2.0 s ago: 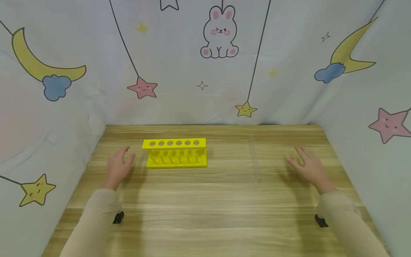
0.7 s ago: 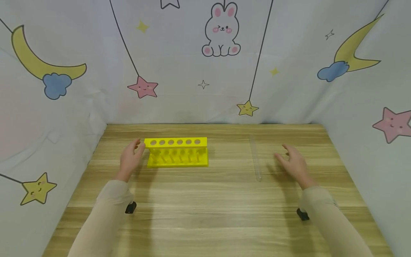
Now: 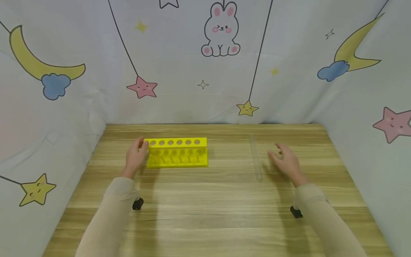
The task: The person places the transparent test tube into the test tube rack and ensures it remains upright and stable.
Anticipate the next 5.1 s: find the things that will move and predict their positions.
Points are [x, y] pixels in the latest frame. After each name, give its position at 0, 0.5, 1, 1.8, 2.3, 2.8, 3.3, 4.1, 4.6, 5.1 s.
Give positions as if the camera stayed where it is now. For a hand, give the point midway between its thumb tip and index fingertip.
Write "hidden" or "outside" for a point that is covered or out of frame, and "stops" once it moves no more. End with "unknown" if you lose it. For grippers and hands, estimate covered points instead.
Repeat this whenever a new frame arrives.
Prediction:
right hand: [268, 148] [263, 147] [260, 146] [258, 145] [257, 145] [255, 144] [252, 144] stops

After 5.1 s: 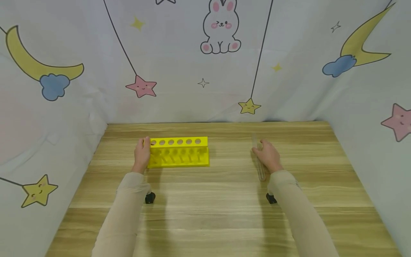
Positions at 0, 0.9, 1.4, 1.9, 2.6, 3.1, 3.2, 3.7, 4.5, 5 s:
transparent test tube: [258, 156] [259, 156] [258, 156] [259, 154] [262, 151] [265, 148] [265, 148] [266, 147] [265, 143] [266, 143]
right hand: [253, 144] [250, 148] [251, 148] [252, 144] [255, 143] [256, 140] [257, 140] [258, 140] [256, 136] [258, 134]

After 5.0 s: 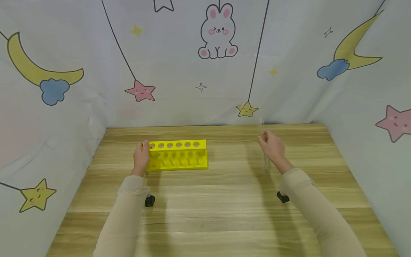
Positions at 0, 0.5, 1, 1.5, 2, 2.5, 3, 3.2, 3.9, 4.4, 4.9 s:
transparent test tube: [264, 145] [265, 144] [265, 141] [265, 139] [266, 138] [266, 137] [265, 136] [265, 136] [261, 134] [258, 132] [258, 128]
right hand: [256, 136] [257, 136] [257, 134] [259, 133] [260, 134] [260, 134] [259, 132] [259, 132] [254, 132] [251, 130] [251, 125]

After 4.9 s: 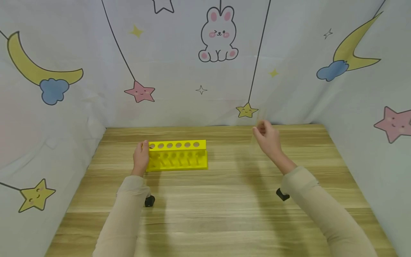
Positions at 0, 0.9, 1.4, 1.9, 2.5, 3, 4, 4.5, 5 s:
transparent test tube: [258, 130] [252, 126] [245, 125] [243, 125] [238, 123] [234, 123] [225, 121] [220, 121] [214, 120]
right hand: [251, 127] [244, 124] [238, 124] [236, 124] [230, 123] [227, 123] [218, 122] [214, 121] [208, 121]

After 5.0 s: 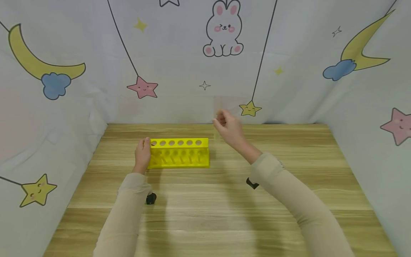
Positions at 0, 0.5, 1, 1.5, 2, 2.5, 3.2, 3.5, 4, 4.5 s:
transparent test tube: [217, 119] [214, 119] [210, 118] [206, 119] [203, 119] [201, 118] [200, 118] [199, 120] [198, 122] [197, 123]
right hand: [211, 119] [208, 120] [203, 119] [200, 120] [197, 119] [195, 118] [194, 119] [193, 119] [192, 121] [192, 122]

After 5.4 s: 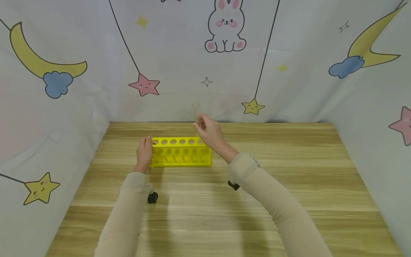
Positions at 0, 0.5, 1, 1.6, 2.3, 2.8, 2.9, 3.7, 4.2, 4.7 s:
transparent test tube: [198, 125] [199, 126] [198, 128] [199, 129] [199, 130] [199, 131] [199, 131] [199, 133] stops
right hand: [193, 123] [192, 123] [193, 126] [193, 126] [193, 128] [193, 129] [193, 129] [193, 131] stops

